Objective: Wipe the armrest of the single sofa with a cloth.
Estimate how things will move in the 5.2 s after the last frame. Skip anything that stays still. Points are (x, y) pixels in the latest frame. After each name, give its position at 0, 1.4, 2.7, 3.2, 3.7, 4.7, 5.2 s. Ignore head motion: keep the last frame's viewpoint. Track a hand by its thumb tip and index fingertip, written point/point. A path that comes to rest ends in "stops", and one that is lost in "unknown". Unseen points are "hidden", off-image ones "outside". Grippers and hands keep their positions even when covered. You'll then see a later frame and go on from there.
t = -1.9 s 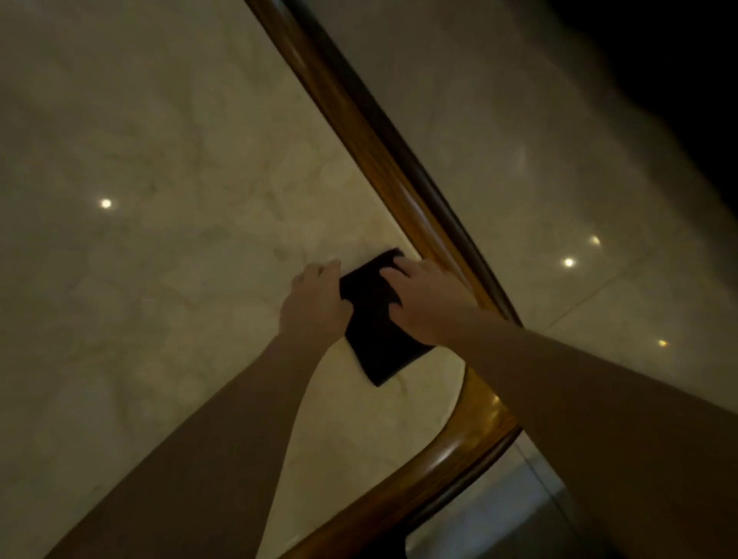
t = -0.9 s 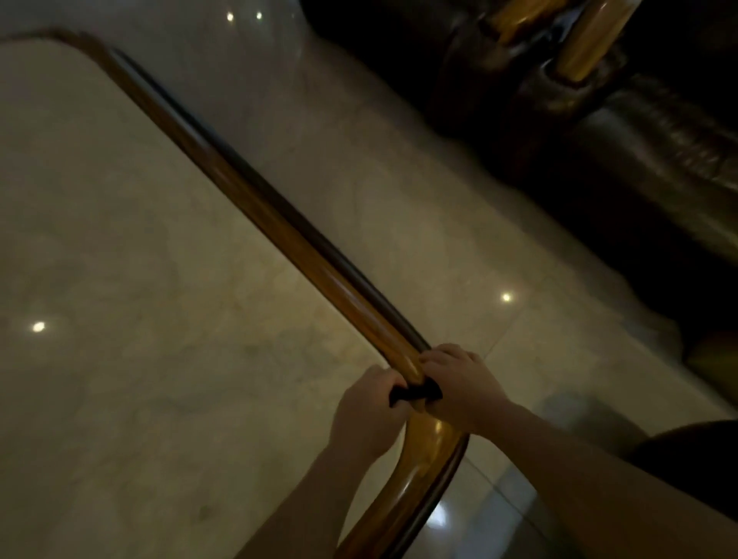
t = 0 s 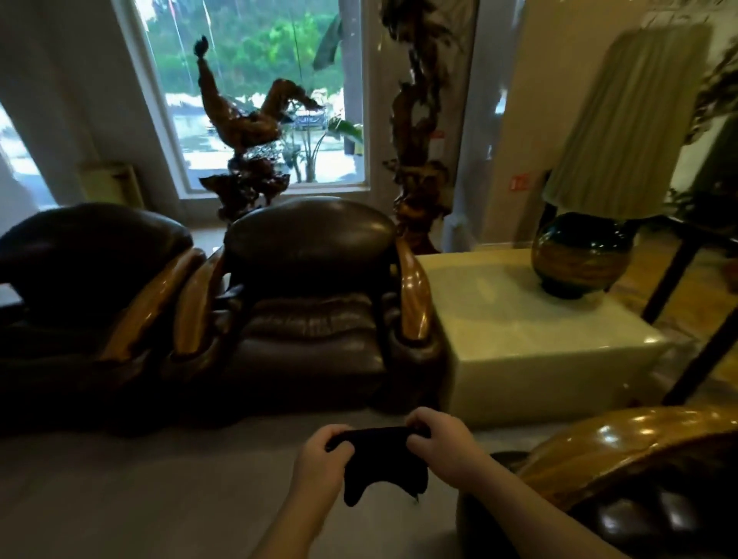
black folded cloth: (382, 459) (422, 282) (415, 280) (410, 263) (407, 254) (414, 279) (416, 292)
left hand: (348, 446)/(358, 437) (412, 273)/(414, 271) (412, 280)/(404, 277) (408, 258)/(400, 255) (404, 247)/(398, 244) (412, 278)/(405, 277) (413, 293)/(406, 289)
right hand: (405, 438)/(401, 434) (430, 277)/(428, 277) (415, 276)/(424, 273) (409, 256)/(416, 252) (405, 247)/(409, 249) (415, 273)/(422, 272) (417, 284)/(426, 285)

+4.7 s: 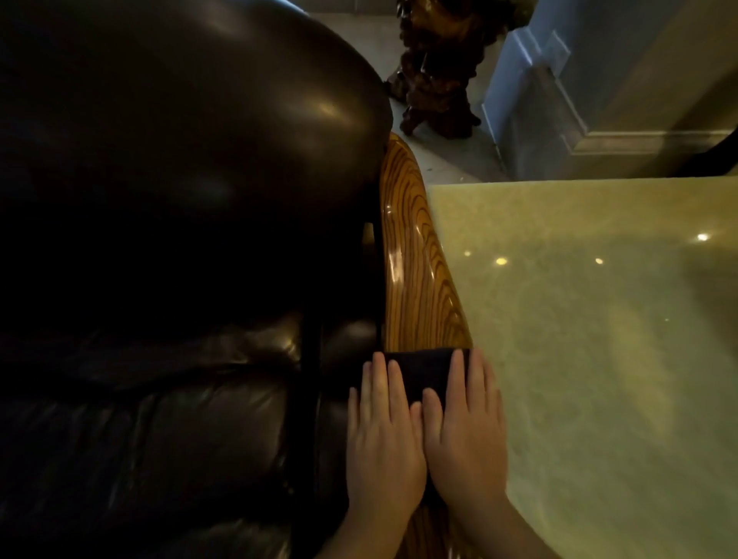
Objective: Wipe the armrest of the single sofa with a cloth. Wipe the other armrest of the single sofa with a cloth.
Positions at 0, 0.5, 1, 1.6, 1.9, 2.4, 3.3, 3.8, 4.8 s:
black folded cloth: (423, 409) (424, 500) (416, 517) outside outside hidden hidden hidden hidden
left hand: (419, 407)/(391, 370) (413, 495)/(387, 446) (408, 474)/(372, 403) (433, 558)/(441, 527) outside unknown
right hand: (432, 392)/(457, 357) (434, 482)/(469, 443) (427, 479)/(467, 426) outside/(493, 533) outside unknown

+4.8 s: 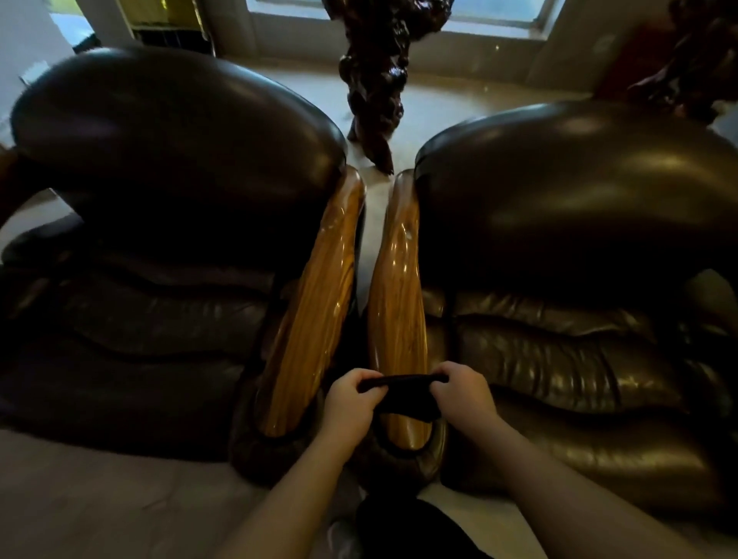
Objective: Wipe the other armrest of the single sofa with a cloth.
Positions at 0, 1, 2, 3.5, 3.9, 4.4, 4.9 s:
black folded cloth: (406, 394) (400, 336) (400, 328) (404, 247) (402, 238) (404, 233) (401, 270)
left hand: (384, 384)/(385, 374) (389, 310)/(380, 297) (394, 319)/(383, 300) (402, 226)/(389, 214) (402, 216)/(388, 206) (402, 213)/(388, 204) (402, 251)/(386, 236)
right hand: (434, 382)/(426, 376) (417, 315)/(431, 305) (407, 319)/(424, 307) (409, 228)/(427, 223) (409, 215)/(425, 209) (410, 211)/(424, 206) (406, 254)/(419, 242)

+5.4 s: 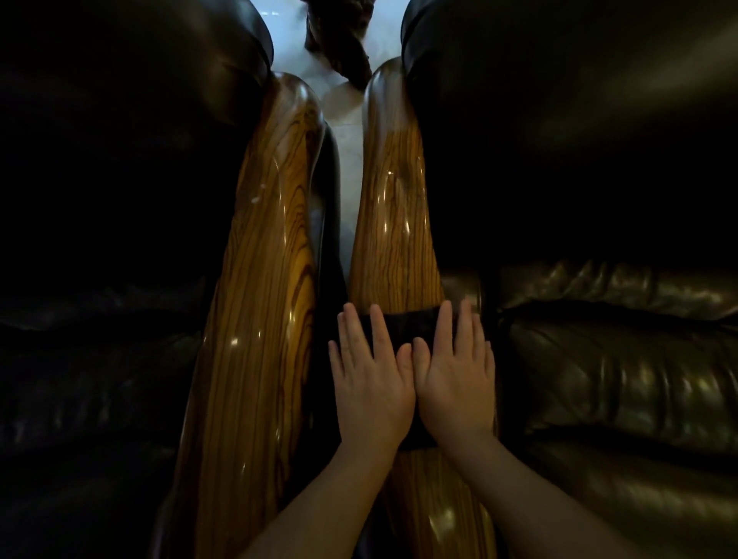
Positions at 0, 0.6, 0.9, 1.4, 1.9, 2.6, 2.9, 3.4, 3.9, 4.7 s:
black folded cloth: (413, 375) (410, 398) (409, 403) (407, 406) (271, 445) (211, 426) (209, 423) (223, 413) (239, 342) (268, 233)
left hand: (404, 347)/(370, 310) (387, 363)/(325, 332) (389, 366)/(376, 351) (377, 379)/(379, 372) (233, 404)/(230, 392) (173, 388)/(182, 366) (189, 386)/(162, 353) (221, 386)/(193, 349) (229, 310)/(206, 279) (245, 194)/(231, 188)
right hand: (420, 341)/(447, 307) (427, 368)/(467, 329) (431, 364)/(466, 319) (440, 373)/(442, 357) (312, 417)/(302, 407) (250, 390)/(254, 376) (233, 396)/(280, 365) (238, 387)/(285, 357) (250, 309)/(291, 277) (259, 190)/(297, 162)

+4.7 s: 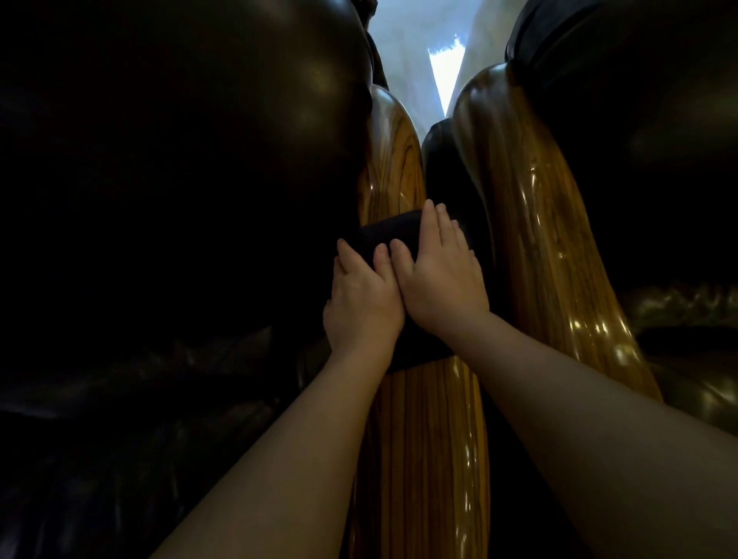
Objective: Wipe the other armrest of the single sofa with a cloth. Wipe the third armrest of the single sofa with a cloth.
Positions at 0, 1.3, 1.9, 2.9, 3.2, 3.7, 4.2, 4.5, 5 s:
black folded cloth: (402, 288) (404, 340) (416, 515) outside outside hidden hidden hidden hidden
left hand: (380, 243)/(341, 232) (389, 303)/(360, 286) (399, 477)/(346, 425) outside outside unknown
right hand: (395, 236)/(430, 197) (408, 299)/(443, 254) (429, 480)/(476, 429) outside outside unknown

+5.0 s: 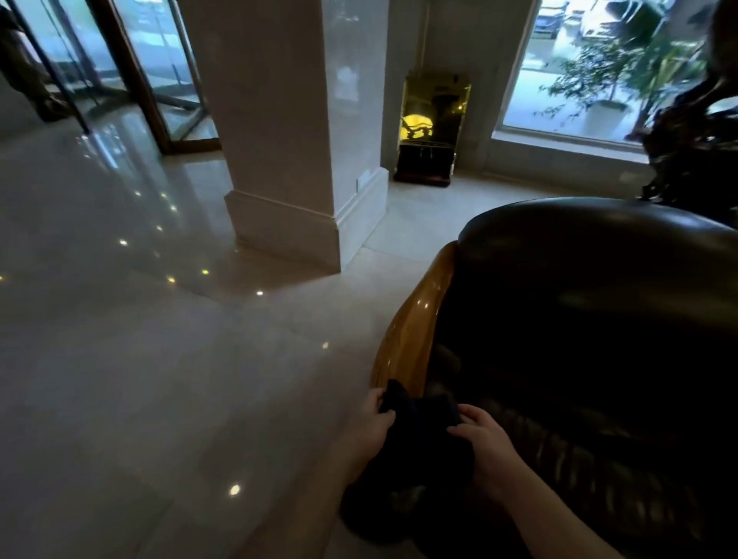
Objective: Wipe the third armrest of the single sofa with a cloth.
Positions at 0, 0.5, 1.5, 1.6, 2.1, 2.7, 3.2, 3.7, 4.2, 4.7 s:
black folded cloth: (423, 438) (406, 398) (409, 349) (408, 349) (406, 355) (416, 325) (424, 307) (429, 297) (435, 287) (431, 299)
left hand: (392, 412)/(396, 395) (384, 368)/(389, 364) (399, 333)/(395, 320) (406, 334)/(405, 323) (405, 343)/(401, 327) (419, 308)/(409, 295) (428, 288)/(419, 276) (433, 279)/(424, 267) (440, 267)/(429, 260) (433, 280)/(423, 269)
right hand: (446, 429)/(452, 408) (428, 399)/(435, 386) (429, 344)/(443, 339) (421, 339)/(432, 333) (417, 346)/(432, 343) (426, 311)/(444, 310) (435, 291)/(452, 291) (438, 281)/(456, 280) (443, 269)/(458, 267) (442, 289)/(445, 288)

